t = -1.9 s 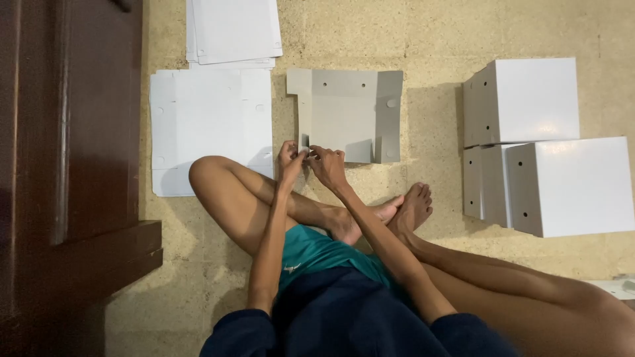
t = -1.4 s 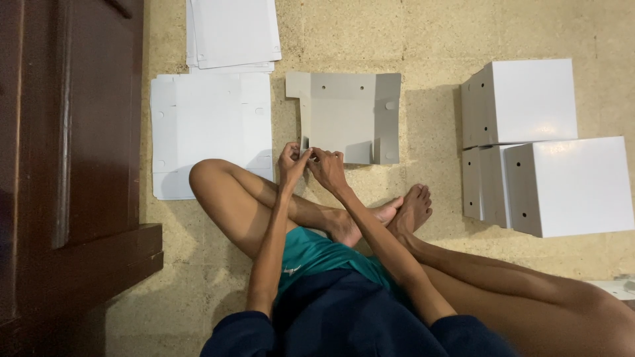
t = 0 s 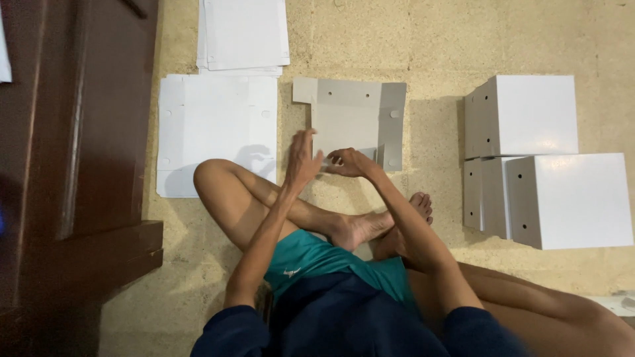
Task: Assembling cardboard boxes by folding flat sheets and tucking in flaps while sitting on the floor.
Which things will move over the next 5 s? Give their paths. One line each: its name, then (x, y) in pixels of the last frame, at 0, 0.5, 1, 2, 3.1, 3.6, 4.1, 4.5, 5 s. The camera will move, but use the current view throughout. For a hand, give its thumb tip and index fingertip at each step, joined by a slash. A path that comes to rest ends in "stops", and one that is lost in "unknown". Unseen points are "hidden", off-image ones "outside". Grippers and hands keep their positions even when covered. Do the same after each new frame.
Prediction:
cardboard box with grey interior: (350, 125) (351, 121) (352, 120) (354, 124) (340, 120) (334, 120) stops
left hand: (320, 150)/(315, 131) (332, 158)/(331, 163) (333, 158)/(334, 162) (334, 161)/(333, 163) (360, 170)/(364, 156) (351, 173)/(350, 167) (346, 173)/(348, 165) stops
right hand: (326, 169)/(332, 159) (356, 164)/(355, 161) (351, 166)/(352, 163) (365, 166)/(365, 162) (366, 161)/(370, 158) (354, 168)/(361, 161) (346, 173)/(354, 166) stops

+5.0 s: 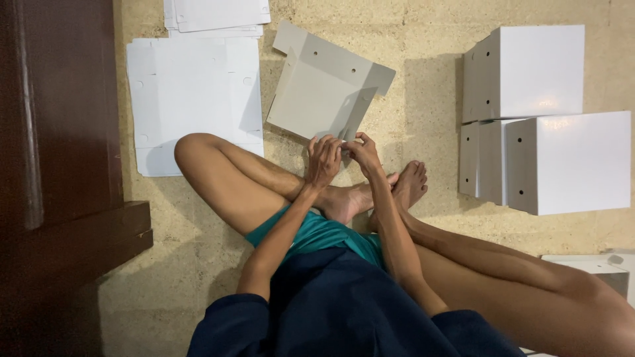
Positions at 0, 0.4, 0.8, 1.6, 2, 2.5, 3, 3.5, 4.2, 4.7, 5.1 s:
cardboard box with grey interior: (324, 90) (326, 92) (325, 93) (329, 93) (333, 94) (340, 105) (342, 105) (346, 108) (359, 94) stops
left hand: (340, 146)/(342, 141) (340, 147)/(343, 142) (341, 148)/(343, 141) (340, 155)/(342, 147) (325, 152)/(333, 150) (323, 130)/(322, 136) (323, 130)/(318, 139) (329, 128)/(324, 137) (325, 140)/(298, 124) (305, 137)/(293, 120) (316, 141)/(312, 128)
right hand: (342, 145)/(349, 138) (343, 146)/(350, 139) (348, 146)/(350, 139) (348, 148)/(352, 143) (360, 148)/(354, 125) (341, 142)/(340, 134) (344, 144)/(341, 137) (349, 145)/(347, 138) (328, 139)/(326, 114) (403, 104)/(407, 96) (400, 134)/(416, 121)

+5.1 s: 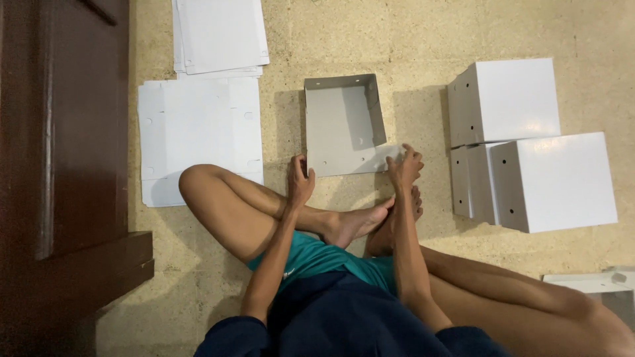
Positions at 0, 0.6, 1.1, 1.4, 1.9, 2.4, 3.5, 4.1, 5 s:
cardboard box with grey interior: (344, 126) (339, 127) (338, 124) (339, 119) (334, 120) (334, 124) (330, 117) stops
left hand: (310, 168)/(305, 156) (318, 177)/(312, 169) (315, 162)/(306, 162) (311, 144)/(298, 139) (306, 143)/(303, 140) (311, 143)/(303, 147) (310, 141)/(298, 128) stops
right hand: (388, 159)/(403, 146) (369, 171)/(375, 160) (372, 158)/(376, 153) (377, 142)/(381, 142) (370, 135)/(371, 142) (364, 141)/(368, 147) (357, 128)/(365, 114) (357, 121)/(364, 110) (363, 132)/(367, 125)

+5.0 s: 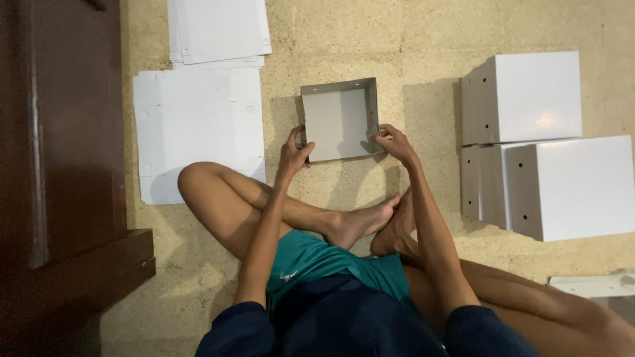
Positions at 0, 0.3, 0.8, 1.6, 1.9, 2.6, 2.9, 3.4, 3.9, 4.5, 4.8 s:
left hand: (313, 145)/(305, 130) (317, 144)/(311, 148) (316, 144)/(311, 154) (317, 144)/(310, 144) (318, 145)/(310, 148) (312, 147)/(307, 151) (305, 156)/(308, 161) (297, 157)/(301, 166) (307, 159)/(307, 162) stops
right hand: (372, 137)/(376, 129) (377, 140)/(377, 142) (377, 139)/(378, 140) (379, 137)/(378, 131) (378, 139)/(380, 143) (312, 170)/(314, 162) (308, 169)/(312, 157) (309, 167)/(311, 161) stops

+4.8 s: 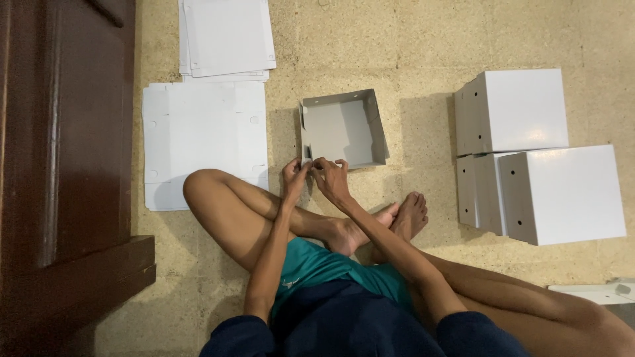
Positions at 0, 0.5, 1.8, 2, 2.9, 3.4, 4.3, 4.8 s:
left hand: (310, 162)/(310, 164) (308, 164)/(308, 169) (314, 165)/(311, 164) (313, 165)/(311, 164) (324, 176)/(324, 159) (333, 150)/(329, 156) stops
right hand: (312, 168)/(313, 165) (312, 169)/(314, 167) (313, 172)/(317, 164) (313, 174)/(316, 164) (372, 164)/(364, 165) (366, 160)/(361, 159) (357, 159)/(356, 157) (358, 160)/(357, 159)

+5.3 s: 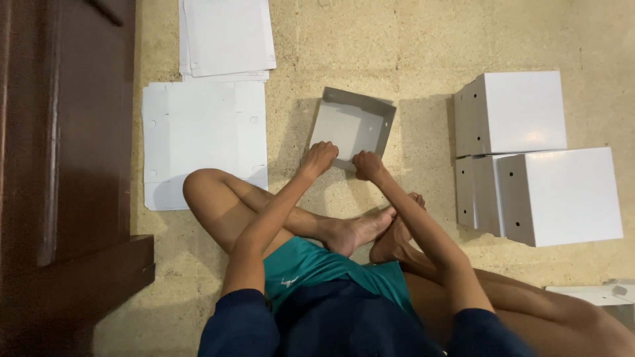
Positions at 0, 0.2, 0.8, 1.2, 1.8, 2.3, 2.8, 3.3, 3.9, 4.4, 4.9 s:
cardboard box with grey interior: (351, 130) (356, 136) (347, 145) stops
left hand: (331, 151)/(329, 159) (331, 158)/(340, 157) (320, 165)/(319, 169) (333, 187)/(332, 184) (331, 182)/(329, 186) stops
right hand: (364, 167)/(364, 169) (341, 179)/(347, 177) (355, 179)/(354, 178) (344, 182)/(346, 182) (346, 184)/(346, 179) (352, 183)/(353, 180) (363, 177)/(363, 176) (353, 182)/(354, 178) (353, 185)/(356, 180) (339, 187)/(344, 181) (345, 186)/(347, 181)

